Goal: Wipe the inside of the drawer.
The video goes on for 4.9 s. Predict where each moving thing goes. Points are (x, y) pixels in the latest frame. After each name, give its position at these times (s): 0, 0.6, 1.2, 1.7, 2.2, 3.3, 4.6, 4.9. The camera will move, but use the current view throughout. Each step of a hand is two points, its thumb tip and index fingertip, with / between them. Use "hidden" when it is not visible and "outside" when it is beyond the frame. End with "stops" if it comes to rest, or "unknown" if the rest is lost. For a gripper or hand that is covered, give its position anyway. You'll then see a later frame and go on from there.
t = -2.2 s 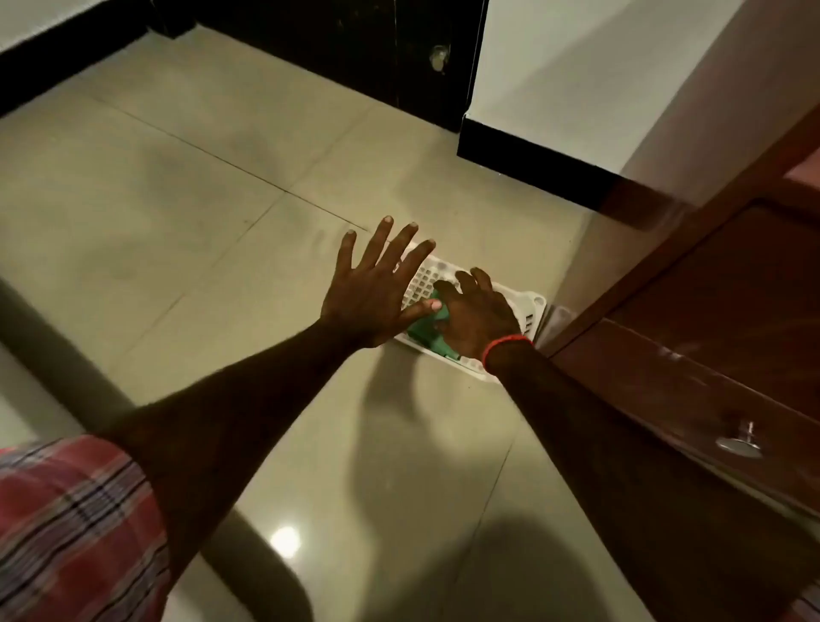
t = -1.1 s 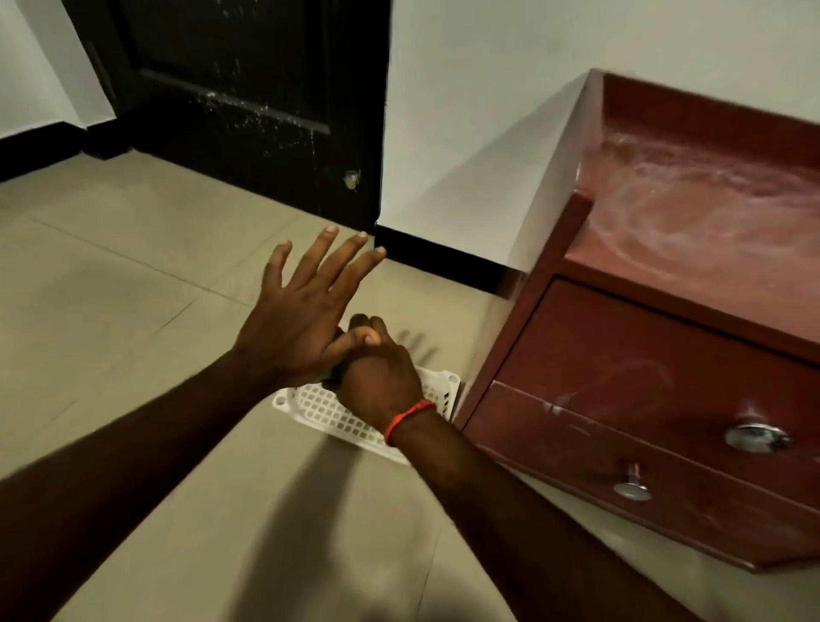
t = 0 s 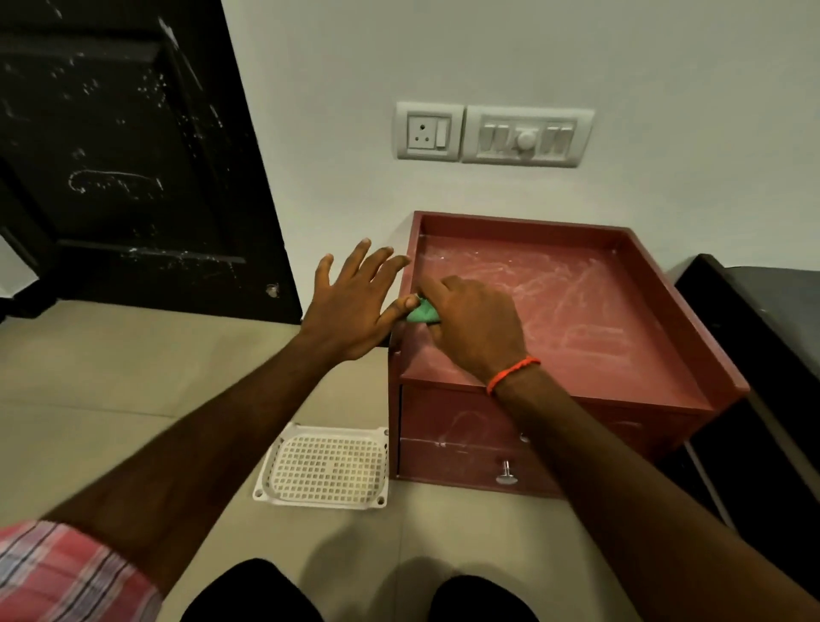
green cloth: (424, 312) (403, 338) (398, 261) (403, 215) (397, 267) (432, 263) (430, 277) (431, 235)
left hand: (412, 291)/(402, 255) (381, 288)/(427, 321) (374, 282)/(400, 297) (405, 264)/(410, 274) (347, 241)/(397, 260) (385, 236)/(406, 263) (387, 234)/(417, 267) (388, 219)/(412, 255)
right hand: (427, 314)/(427, 294) (404, 359)/(395, 327) (405, 263)/(394, 262) (416, 218)/(406, 216) (397, 277)/(387, 262) (444, 274)/(433, 266) (441, 280)/(428, 279) (438, 245)/(429, 241)

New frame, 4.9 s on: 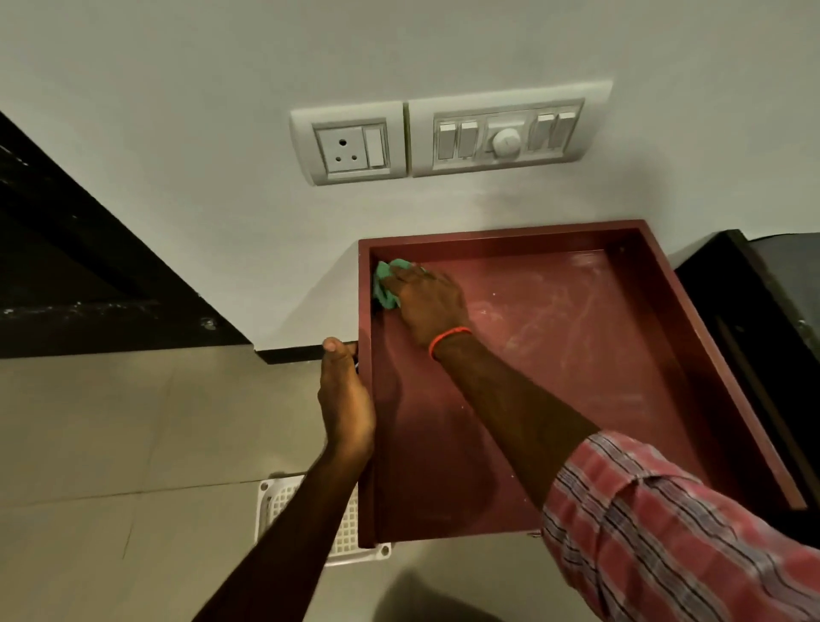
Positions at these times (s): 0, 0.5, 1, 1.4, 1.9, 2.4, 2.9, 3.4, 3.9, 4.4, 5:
green cloth: (388, 282) (414, 468) (438, 274) (472, 407) (440, 477) (667, 466) (632, 394) (532, 302) (617, 369) (494, 377) (424, 285)
left hand: (320, 337)/(368, 344) (321, 319)/(369, 331) (329, 334)/(361, 343) (332, 340)/(359, 348) (331, 344)/(349, 351) (327, 349)/(355, 361) (339, 339)/(363, 351) (351, 332)/(357, 338) (381, 360)/(375, 360) (377, 351)/(361, 342) (361, 337)/(352, 331)
right hand: (400, 300)/(388, 286) (438, 522)/(417, 484) (444, 286)/(433, 287) (486, 448)/(455, 416) (456, 540)/(424, 498) (694, 541)/(648, 458) (644, 443)/(619, 382) (532, 325)/(512, 303) (637, 422)/(598, 368) (501, 416)/(475, 392) (422, 307)/(410, 289)

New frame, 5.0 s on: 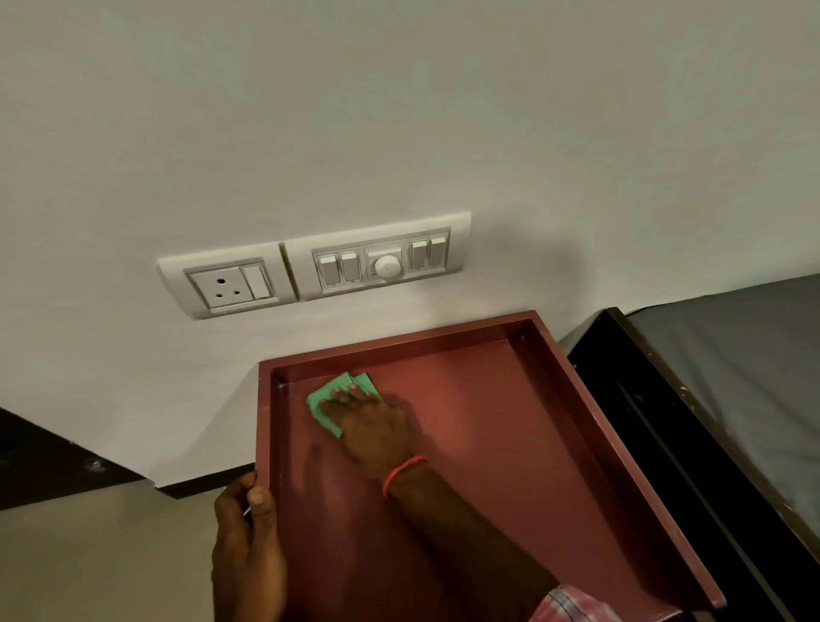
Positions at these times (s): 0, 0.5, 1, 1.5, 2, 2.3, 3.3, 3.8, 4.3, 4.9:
green cloth: (338, 396) (478, 537) (393, 372) (297, 386) (337, 511) (252, 465) (429, 327) (557, 318) (623, 446) (765, 612)
left hand: (249, 492)/(254, 470) (274, 485)/(273, 466) (255, 486)/(282, 464) (183, 503)/(248, 452) (194, 516)/(267, 473) (172, 533)/(252, 489) (231, 473)/(258, 464) (280, 486)/(275, 471) (283, 488)/(275, 477) (501, 565)/(473, 494)
right hand: (336, 422)/(324, 402) (489, 563)/(460, 527) (378, 410)/(381, 371) (298, 418)/(283, 387) (379, 508)/(335, 462) (273, 469)/(242, 469) (461, 338)/(434, 331) (576, 340)/(554, 323) (650, 486)/(609, 437) (776, 596)/(745, 551)

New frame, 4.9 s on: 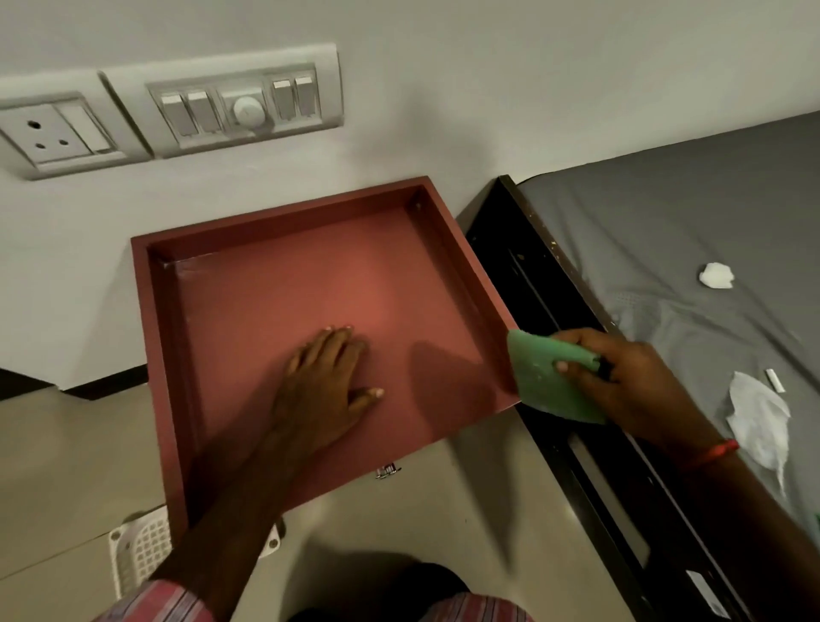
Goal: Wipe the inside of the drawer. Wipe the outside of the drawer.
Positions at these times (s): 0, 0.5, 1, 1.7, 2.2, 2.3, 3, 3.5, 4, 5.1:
green cloth: (551, 375) (449, 370) (444, 372) (544, 383) (489, 454) (486, 442) (412, 463) (474, 423) (375, 519) (384, 482)
left hand: (379, 388)/(360, 343) (359, 402)/(347, 353) (361, 413)/(345, 355) (363, 417)/(343, 366) (360, 412)/(344, 364) (361, 414)/(345, 364) (366, 424)/(350, 365) (363, 417)/(350, 367) (354, 459)/(348, 402) (259, 447)/(244, 430)
right hand: (559, 363)/(545, 339) (459, 381)/(454, 351) (445, 407)/(429, 371) (547, 415)/(549, 387) (496, 457)/(498, 441) (479, 448)/(502, 440) (404, 478)/(413, 455) (454, 436)/(482, 417) (390, 544)/(383, 503) (382, 492)/(394, 466)

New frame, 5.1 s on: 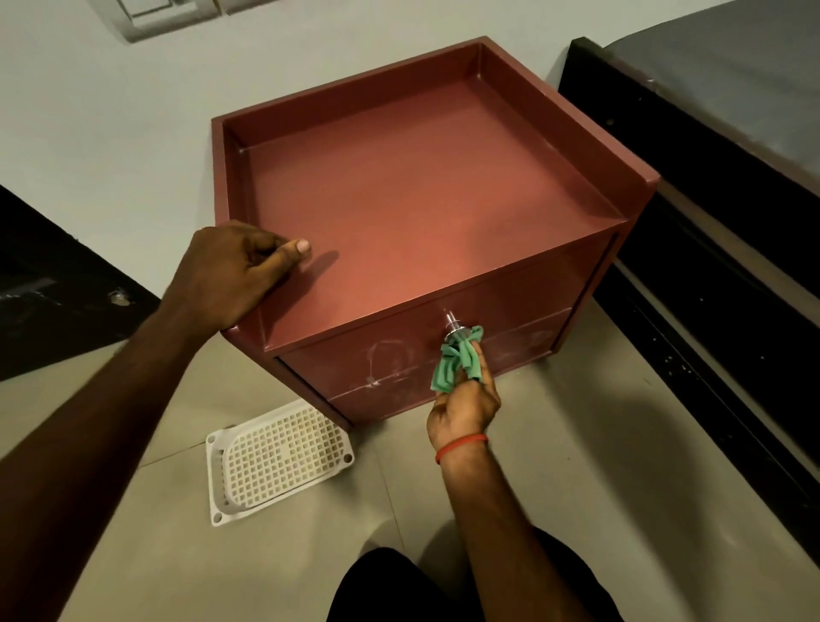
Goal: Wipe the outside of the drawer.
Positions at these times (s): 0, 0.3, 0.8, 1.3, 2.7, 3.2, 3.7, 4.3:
green cloth: (456, 359) (464, 333) (383, 437) (415, 352) (571, 326) (486, 355) (405, 383) (440, 384)
left hand: (305, 238)/(298, 249) (308, 237)/(299, 257) (299, 228)/(299, 252) (384, 286)/(362, 257) (423, 297)/(409, 263) stops
right hand: (455, 368)/(467, 342) (451, 362)/(478, 325) (369, 440)/(386, 424) (416, 348)/(426, 331) (568, 347)/(582, 340) unknown

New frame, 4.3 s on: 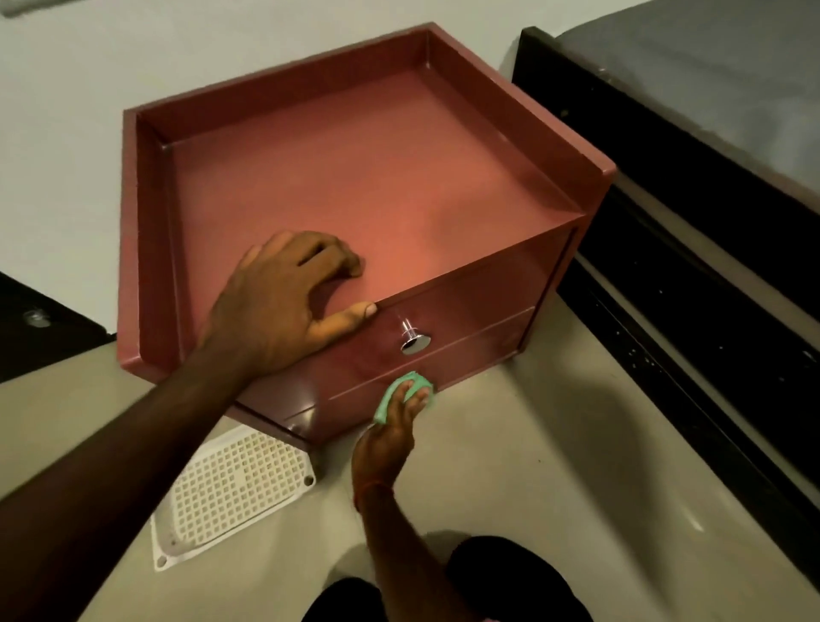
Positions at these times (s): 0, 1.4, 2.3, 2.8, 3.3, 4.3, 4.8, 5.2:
green cloth: (402, 395) (488, 357) (481, 286) (478, 203) (355, 119) (400, 224) (387, 200) (389, 113)
left hand: (370, 307)/(354, 271) (367, 306)/(353, 275) (365, 299)/(357, 279) (287, 345)/(288, 340) (21, 331)/(59, 344) (152, 299)/(188, 307) (147, 273)/(188, 280) (172, 287)/(174, 240)
right hand: (379, 425)/(396, 384) (519, 328)/(514, 313) (486, 291)/(493, 260) (483, 233)/(464, 181) (389, 118)/(346, 58) (432, 201)/(392, 208) (360, 268)/(373, 186) (362, 131)/(379, 113)

